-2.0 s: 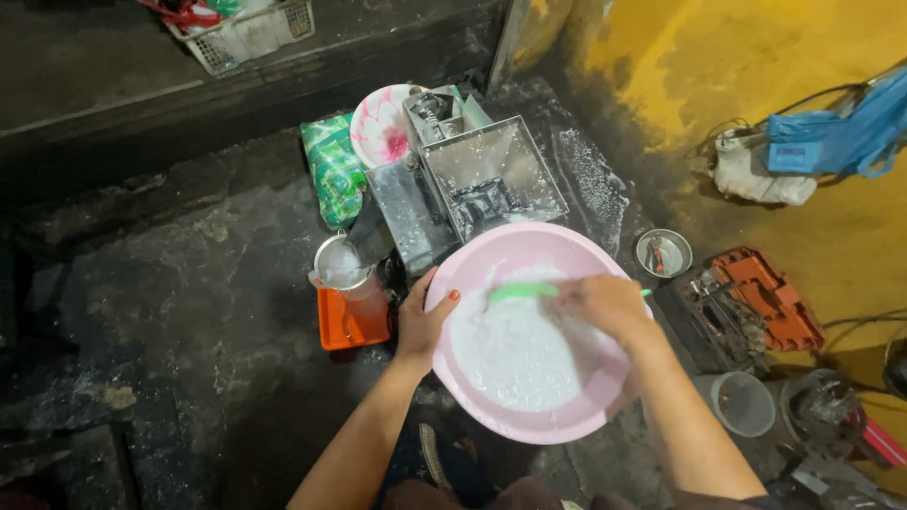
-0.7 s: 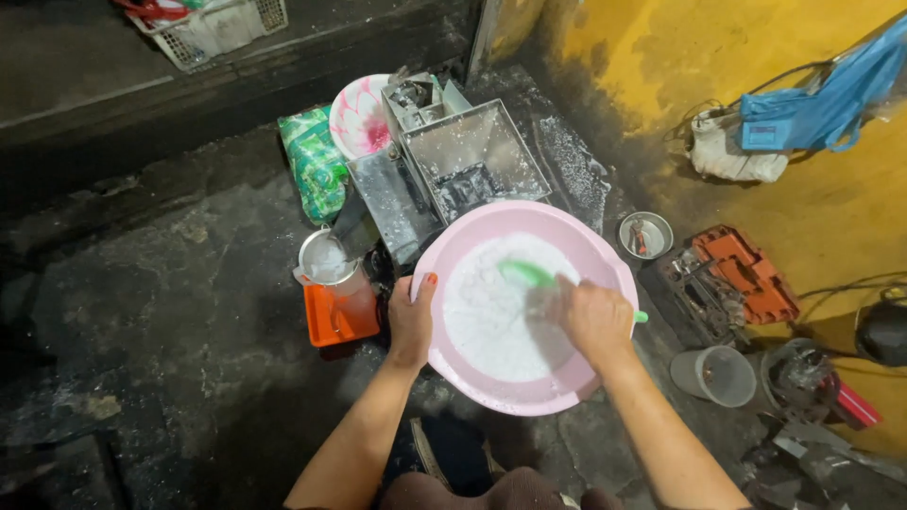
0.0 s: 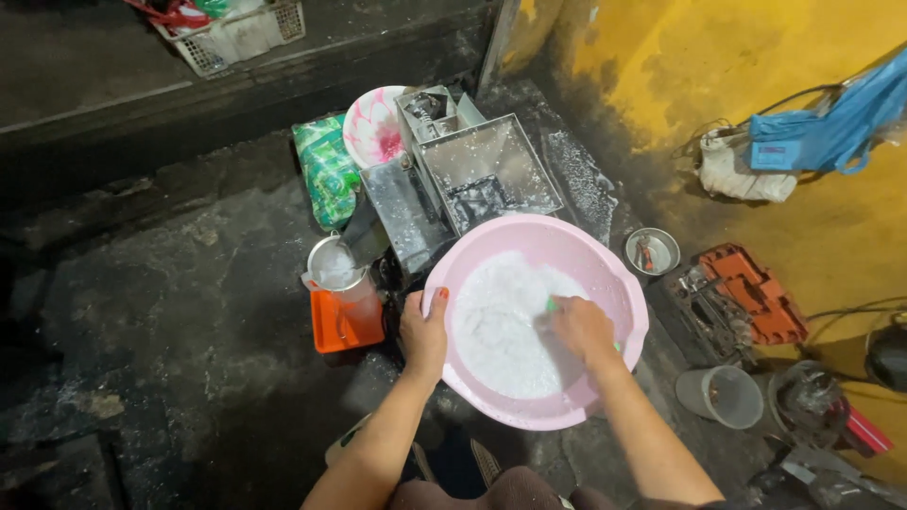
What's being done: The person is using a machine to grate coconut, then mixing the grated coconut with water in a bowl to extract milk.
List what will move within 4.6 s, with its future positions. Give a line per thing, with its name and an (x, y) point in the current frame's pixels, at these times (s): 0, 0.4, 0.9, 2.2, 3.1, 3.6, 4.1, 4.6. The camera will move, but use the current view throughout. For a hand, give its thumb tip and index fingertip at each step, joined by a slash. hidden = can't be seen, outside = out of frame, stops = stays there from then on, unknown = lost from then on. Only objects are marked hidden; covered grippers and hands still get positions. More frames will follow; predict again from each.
green plastic ladle: (553, 306) (559, 253) (567, 218) (567, 226) (549, 193) (570, 259) (553, 265) (544, 202)
right hand: (560, 315)/(560, 311) (574, 264)/(563, 253) (588, 240)/(571, 215) (584, 246)/(576, 226) (568, 216)/(551, 194) (584, 281)/(572, 263) (574, 277)/(556, 256) (569, 220)/(547, 195)

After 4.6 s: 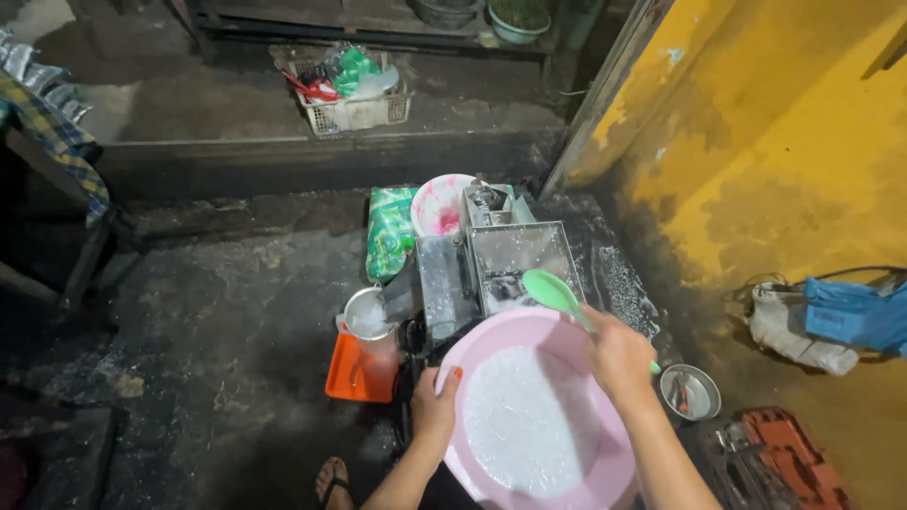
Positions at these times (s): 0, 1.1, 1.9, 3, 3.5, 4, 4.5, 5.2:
green plastic ladle: (577, 312) (572, 304) (565, 385) (538, 422) (568, 307) (581, 402) (563, 372) (590, 379)
right hand: (597, 335)/(581, 306) (583, 330)/(575, 307) (578, 404)/(568, 380) (563, 441)/(548, 413) (584, 335)/(573, 311) (602, 428)/(599, 409) (587, 397)/(576, 375) (604, 399)/(598, 381)

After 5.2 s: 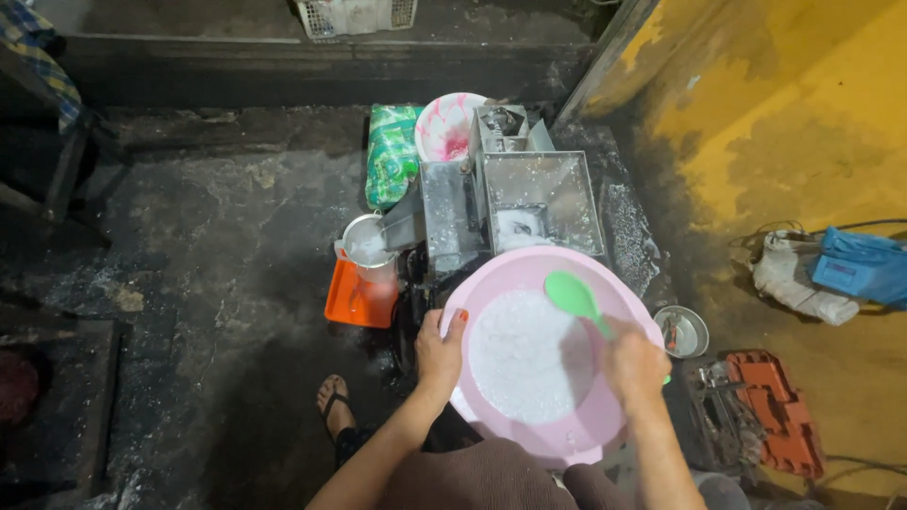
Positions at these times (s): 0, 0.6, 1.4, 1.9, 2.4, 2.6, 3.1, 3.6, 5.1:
green plastic ladle: (595, 317) (565, 315) (592, 347) (553, 333) (582, 245) (600, 314) (536, 372) (589, 242) (570, 240)
right hand: (607, 337)/(603, 319) (590, 339)/(578, 319) (612, 375)/(614, 358) (570, 361)/(563, 337) (595, 280)/(588, 255) (609, 336)/(607, 316) (560, 396)/(548, 371) (602, 279)/(597, 256) (591, 280)/(580, 253)

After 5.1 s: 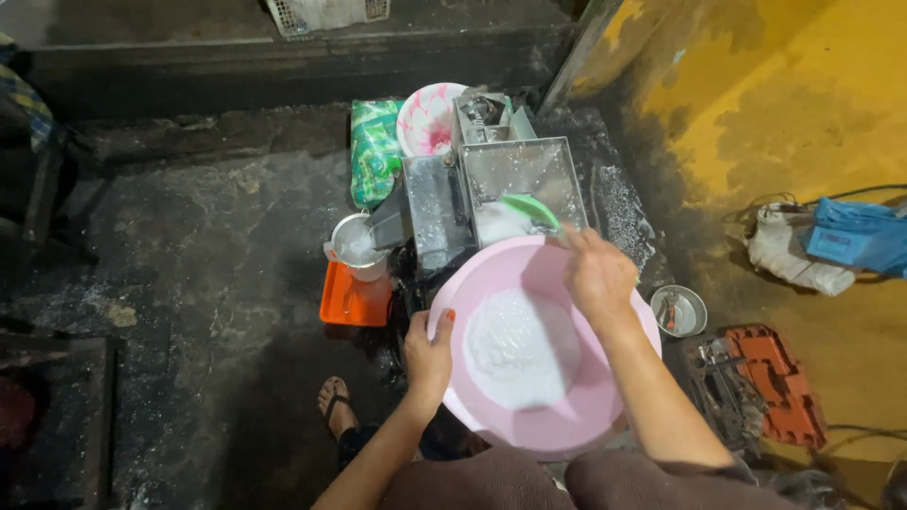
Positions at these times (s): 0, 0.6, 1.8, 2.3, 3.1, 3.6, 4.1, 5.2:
pink plastic basin: (543, 347) (544, 351) (528, 371) (520, 367) (523, 360) (522, 357) (541, 353) (538, 349)
green plastic ladle: (556, 227) (535, 338) (530, 236) (543, 236) (534, 243) (536, 217) (608, 374) (506, 388)
left hand: (448, 310)/(439, 317) (452, 307)/(440, 314) (435, 353)/(431, 355) (431, 350)/(425, 350) (434, 342)/(428, 343) (435, 334)/(429, 339) (447, 322)/(436, 327) (443, 326)/(433, 332)
right hand: (579, 267)/(566, 240) (557, 339)/(531, 327) (552, 239)/(547, 248) (571, 242)/(568, 248) (566, 249)/(567, 257) (557, 229)/(554, 233) (609, 381)/(619, 380) (513, 404)/(505, 389)

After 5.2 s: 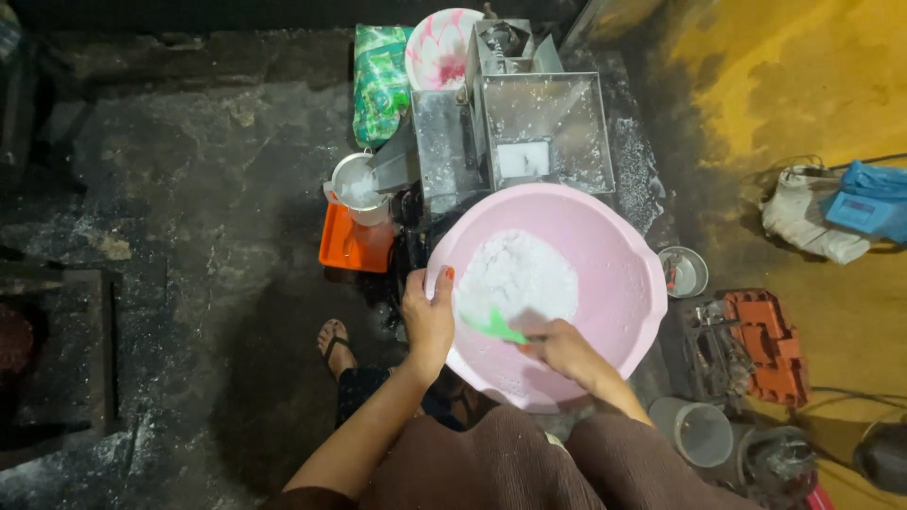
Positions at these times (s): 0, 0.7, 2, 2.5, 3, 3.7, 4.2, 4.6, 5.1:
pink plastic basin: (546, 297) (547, 296) (536, 297) (541, 300) (546, 296) (538, 285) (525, 285) (542, 97) (584, 47)
green plastic ladle: (510, 334) (616, 302) (591, 210) (575, 241) (519, 252) (525, 267) (638, 261) (731, 305) (622, 334)
left hand: (449, 269)/(437, 275) (447, 268)/(437, 273) (447, 275)/(439, 277) (461, 312)/(455, 273) (453, 278)/(454, 263) (456, 314)/(456, 284) (446, 338)/(447, 319) (437, 173)/(428, 132) outside
right hand: (517, 351)/(508, 335) (609, 324)/(612, 322) (623, 240)/(606, 202) (591, 276)/(570, 249) (543, 259)/(542, 244) (549, 265)/(564, 265) (653, 308)/(649, 271) (731, 336)/(757, 303) (612, 367)/(629, 337)

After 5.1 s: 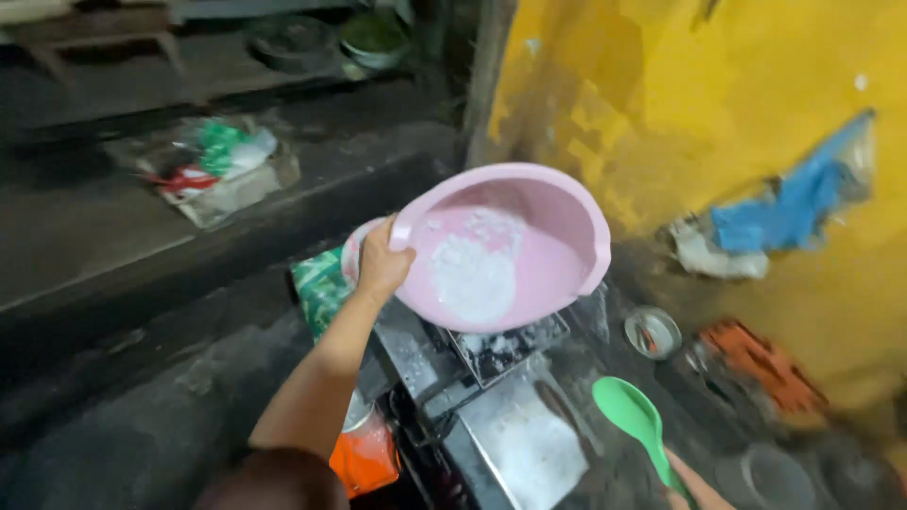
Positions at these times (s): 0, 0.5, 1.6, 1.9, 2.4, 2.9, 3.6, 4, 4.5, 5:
pink plastic basin: (499, 248) (514, 260) (517, 259) (513, 257) (516, 259) stops
green plastic ladle: (655, 445) (539, 359) (547, 263) (524, 252) (498, 243) (537, 299) (531, 288) (546, 283) (530, 326) (550, 299)
left hand: (404, 247)/(406, 217) (436, 226)/(455, 193) (436, 235)/(451, 208) (431, 247)/(450, 209) (429, 248)/(457, 210) (427, 245)/(460, 212) (427, 252)/(458, 217) (426, 250)/(458, 215) (428, 257)/(457, 222) (429, 262)/(456, 226)
right hand: (667, 485)/(661, 443) (548, 407)/(550, 364) (544, 281)/(544, 252) (530, 293)/(536, 281) (515, 267)/(509, 248) (549, 311)/(551, 284) (533, 310)/(546, 307) (553, 304)/(558, 283) (534, 321)/(536, 315) (535, 332)/(543, 323)

